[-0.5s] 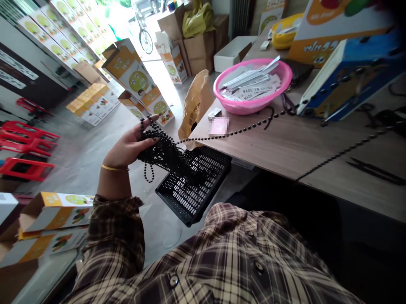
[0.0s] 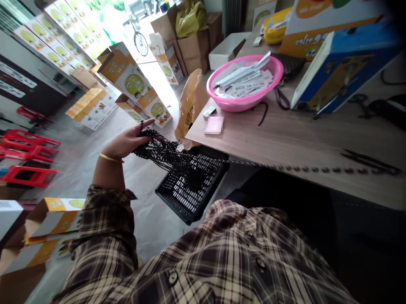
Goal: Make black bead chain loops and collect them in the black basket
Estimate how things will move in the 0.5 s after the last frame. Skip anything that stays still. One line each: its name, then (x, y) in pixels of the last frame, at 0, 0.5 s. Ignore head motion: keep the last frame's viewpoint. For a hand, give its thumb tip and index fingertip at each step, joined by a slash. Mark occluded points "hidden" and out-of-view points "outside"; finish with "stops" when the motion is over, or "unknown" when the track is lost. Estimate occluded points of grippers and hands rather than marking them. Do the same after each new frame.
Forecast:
black bead chain: (164, 153) (169, 145)
left hand: (151, 139)/(157, 123) (151, 118)/(158, 101)

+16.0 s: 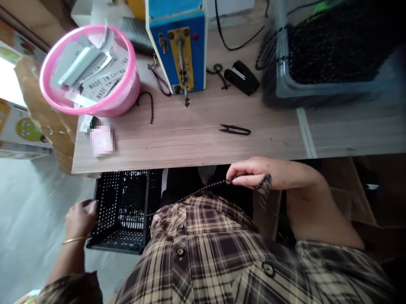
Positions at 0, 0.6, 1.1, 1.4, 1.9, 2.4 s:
black bead chain: (197, 193) (228, 157) (226, 162) (242, 160) (272, 157) (269, 160)
left hand: (107, 197)/(98, 204) (215, 165)/(210, 158) (208, 163)/(208, 155) (276, 158)/(263, 170) (282, 151)/(266, 156) (275, 159)/(265, 154)
right hand: (232, 183)/(229, 185) (250, 154)/(244, 153) (254, 167)/(245, 166) (260, 164)/(259, 162) (290, 155)/(269, 156) (277, 159)/(262, 161)

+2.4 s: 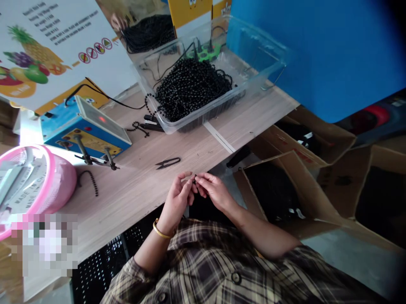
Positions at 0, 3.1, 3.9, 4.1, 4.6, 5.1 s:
black bead chain: (194, 180) (83, 250) (108, 168) (110, 167) (109, 166) (57, 197)
left hand: (192, 180)/(192, 176) (34, 279)/(55, 262) (100, 172)/(104, 170) (103, 170)/(106, 168) (102, 171)/(106, 169) (88, 188)/(97, 187)
right hand: (196, 178)/(193, 182) (101, 208)/(118, 206) (113, 165)/(120, 168) (114, 164)/(121, 167) (114, 162)/(118, 167) outside

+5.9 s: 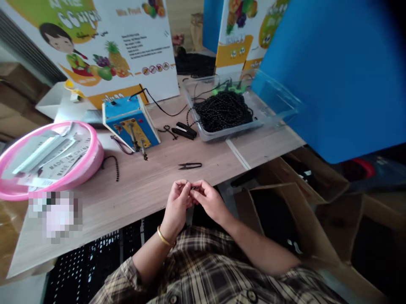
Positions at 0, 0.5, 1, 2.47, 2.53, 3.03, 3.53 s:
black bead chain: (191, 188) (225, 186) (226, 184) (38, 272) (36, 274) (40, 269) (123, 208)
left hand: (192, 183)/(188, 187) (220, 196)/(217, 200) (216, 193)/(213, 196) outside/(1, 299) outside/(5, 296) (0, 285)/(8, 282) (89, 213)/(105, 206)
right hand: (193, 190)/(192, 190) (237, 178)/(233, 182) (250, 170)/(245, 176) unknown

